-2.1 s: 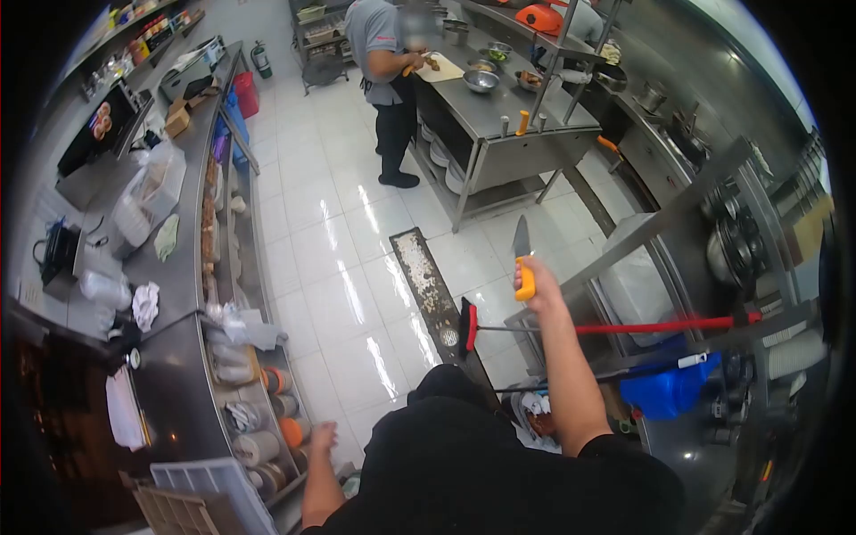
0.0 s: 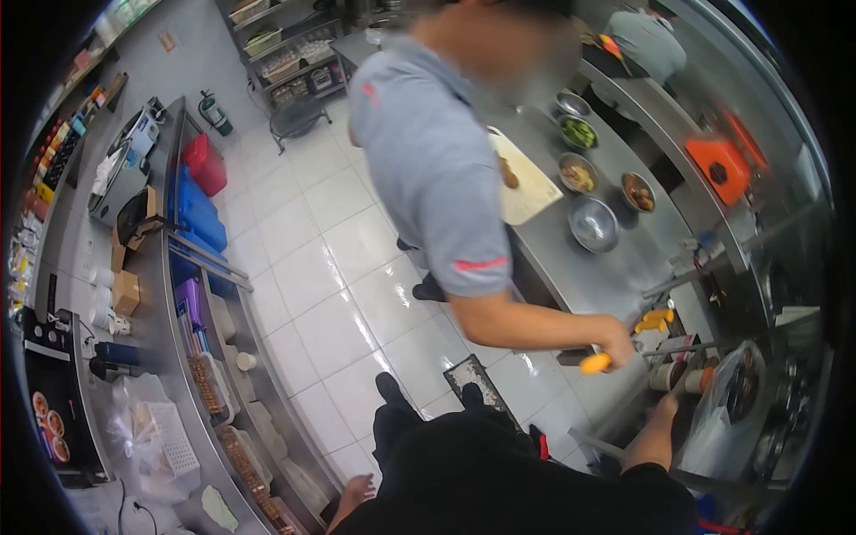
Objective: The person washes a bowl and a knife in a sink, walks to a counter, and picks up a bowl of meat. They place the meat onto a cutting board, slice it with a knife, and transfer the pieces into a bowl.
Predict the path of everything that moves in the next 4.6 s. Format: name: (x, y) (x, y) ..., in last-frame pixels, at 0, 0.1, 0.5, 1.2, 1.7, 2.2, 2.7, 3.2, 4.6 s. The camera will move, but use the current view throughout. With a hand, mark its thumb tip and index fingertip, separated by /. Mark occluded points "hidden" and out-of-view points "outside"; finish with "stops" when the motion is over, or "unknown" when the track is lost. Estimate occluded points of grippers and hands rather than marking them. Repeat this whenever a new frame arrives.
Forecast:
left hand: (372, 473)/(374, 469) (362, 473)/(368, 468) (252, 304)/(252, 309) (227, 262)/(230, 270) (253, 210)/(255, 216) (257, 110)/(258, 114) (295, 102)/(296, 107) (330, 53)/(336, 59) outside
right hand: (665, 394)/(659, 395) (609, 437)/(612, 439) (471, 405)/(485, 410) (267, 109)/(274, 110) outside outside outside outside outside

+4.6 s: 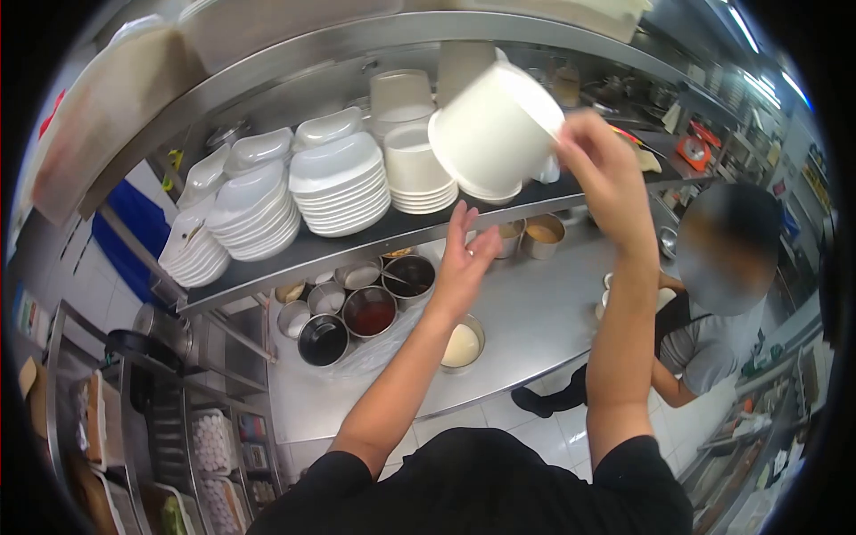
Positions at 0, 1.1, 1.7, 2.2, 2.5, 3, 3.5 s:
large white paper bowl: (484, 144) (364, 374) (364, 365) (370, 370) (365, 378) (357, 367) (414, 350)
large white paper bowl: (506, 120) (487, 192) (567, 271) stops
small white paper bowl: (416, 158) (416, 158) (416, 158) (416, 158) (415, 159) (489, 204) (546, 326)
left hand: (491, 237)/(468, 207) (350, 382)/(352, 372) (365, 369)/(364, 361) (358, 371)/(362, 367) (359, 378)/(366, 374) (353, 365)/(359, 362) (425, 339)/(426, 340)
right hand: (556, 148)/(557, 148) (512, 231)/(516, 226) (551, 337)/(548, 336) (461, 200)/(459, 176) (418, 153)/(419, 149) (538, 253)/(541, 246) (566, 345)/(563, 344)

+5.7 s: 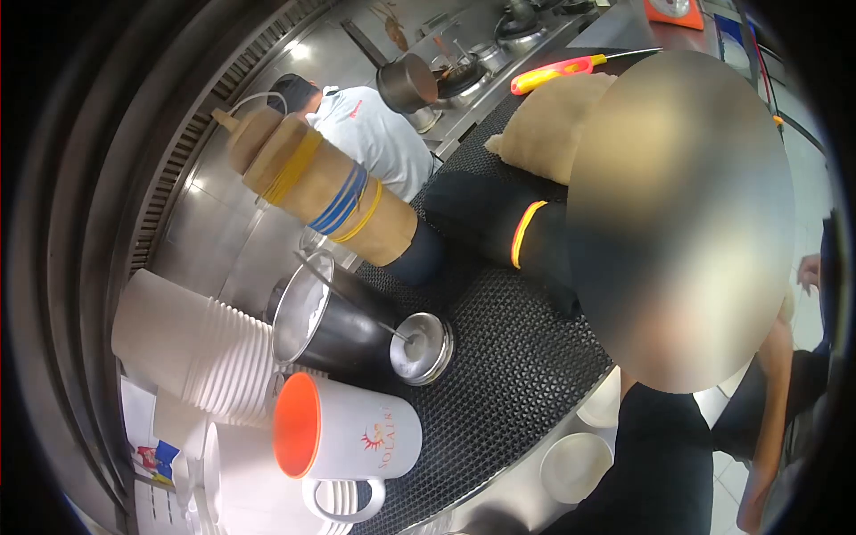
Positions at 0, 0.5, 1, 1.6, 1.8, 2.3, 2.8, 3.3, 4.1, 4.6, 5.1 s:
long yellow-handled knife: hidden (775, 129) (775, 129) (775, 129) (775, 129) (775, 129) (775, 129) (775, 129) (774, 140) (780, 111) hidden
wide steel mixing bowl: hidden hidden hidden (702, 441) (694, 503) (761, 481) (805, 243) (737, 168) stops

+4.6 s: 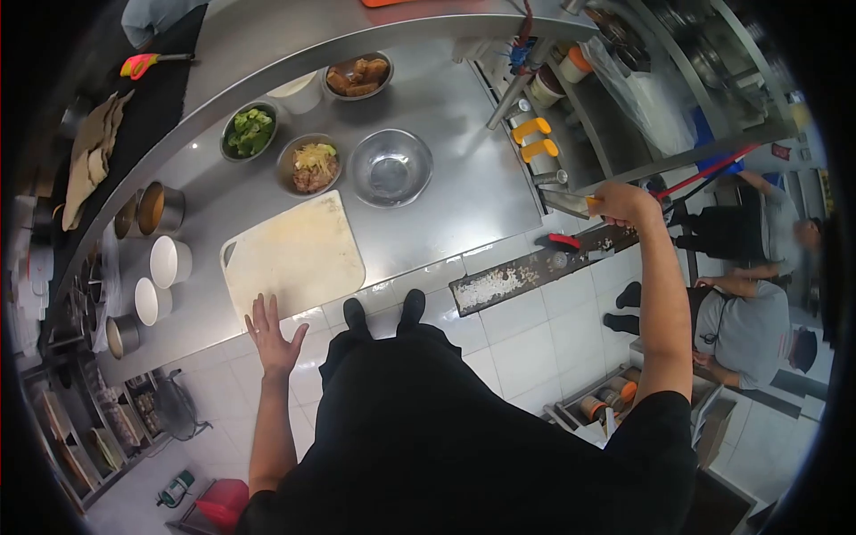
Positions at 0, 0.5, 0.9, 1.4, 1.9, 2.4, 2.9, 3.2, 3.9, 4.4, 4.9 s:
long yellow-handled knife: (578, 203) (613, 241) (488, 281) (321, 266) (296, 264) (308, 268) (304, 264) (307, 264) (306, 243) (316, 249) (317, 252)
small steel bowl: (358, 75) (358, 75) (358, 75) (358, 75) (358, 75) (365, 83) (336, 104) (238, 217) (217, 231) (203, 213) (201, 207)
left hand: (303, 326)/(273, 296) (280, 327)/(250, 307) (261, 325)/(229, 310) (170, 313)/(150, 311) (242, 203)/(238, 184) (344, 79)/(349, 90) (301, 116)/(305, 115) (212, 241)/(216, 237) (206, 264)/(201, 258) (191, 243)/(197, 241) (225, 272)/(215, 257)
right hand: (597, 212)/(603, 215) (652, 259)/(657, 267) (540, 305)/(536, 308) (353, 298)/(358, 301) (304, 289)/(324, 289) (317, 287)/(336, 283) (320, 284)/(335, 281) (315, 284)/(332, 287) (319, 285)/(338, 283) (327, 291)/(344, 290) (329, 301)/(346, 300)

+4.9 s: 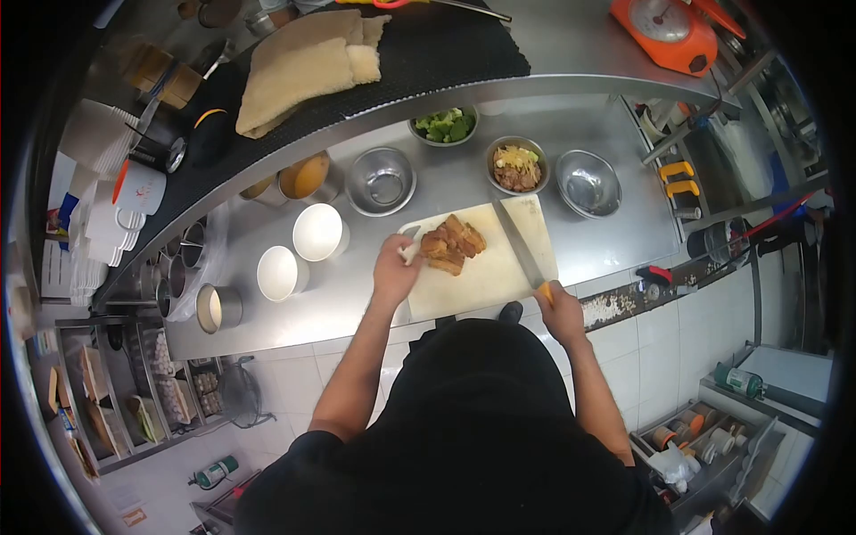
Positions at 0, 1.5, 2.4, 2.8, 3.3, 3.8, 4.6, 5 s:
long yellow-handled knife: (522, 247) (525, 269) (512, 264) (508, 252) (524, 251) (513, 252) (513, 269) (514, 267)
browned meat piece: (469, 238) (520, 257) (516, 253) (518, 253) (522, 251) (513, 244) stops
browned meat piece: (452, 238) (452, 238) (452, 238) (452, 238) (452, 238) (452, 238) (428, 245) (483, 259)
left hand: (420, 252)/(406, 234) (509, 273)/(505, 253) (502, 274)/(496, 254) (505, 275)/(497, 250) (517, 268)/(513, 248) (495, 281)/(487, 250) (438, 263)/(415, 242) (485, 276)/(475, 250)
right hand: (538, 295)/(551, 296) (542, 327)/(554, 327) (528, 319)/(542, 317) (521, 301)/(534, 300) (539, 300)/(551, 296) (531, 305)/(545, 303) (534, 322)/(546, 318) (529, 320)/(542, 319)

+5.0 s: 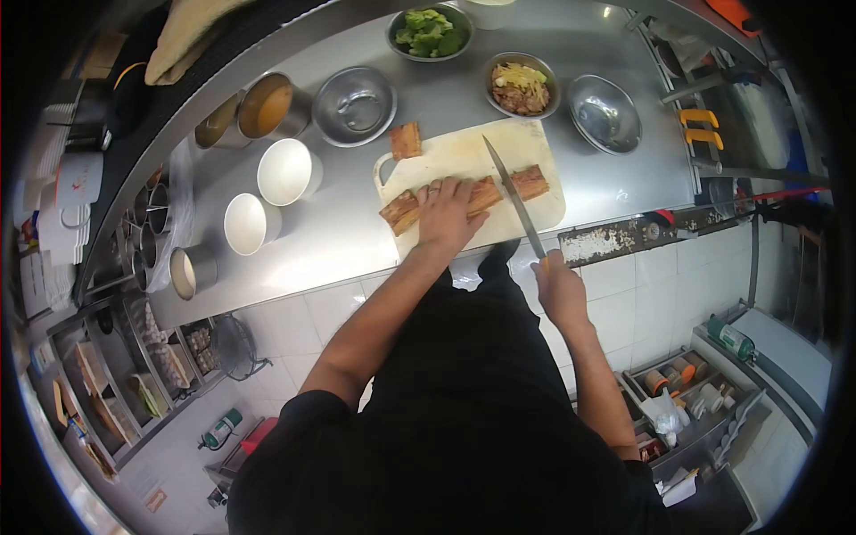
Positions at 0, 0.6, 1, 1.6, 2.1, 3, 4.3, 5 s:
long yellow-handled knife: (519, 203) (486, 201) (484, 199) (475, 205) (497, 197) (487, 200) (502, 194) (550, 198)
browned meat piece: (405, 140) (405, 140) (405, 140) (405, 140) (405, 140) (405, 140) (405, 140) (401, 124)
left hand: (484, 213)/(472, 182) (477, 216)/(467, 189) (475, 212)/(467, 187) (468, 216)/(461, 191) (485, 204)/(472, 174) (475, 205)/(465, 180) (480, 199)/(471, 166) (440, 149)/(402, 118)
right hand: (535, 267)/(550, 266) (511, 261)/(527, 256) (511, 256)/(526, 251) (501, 262)/(517, 257) (521, 261)/(539, 256) (515, 262)/(530, 257) (519, 257)/(536, 252) (560, 269)/(574, 268)

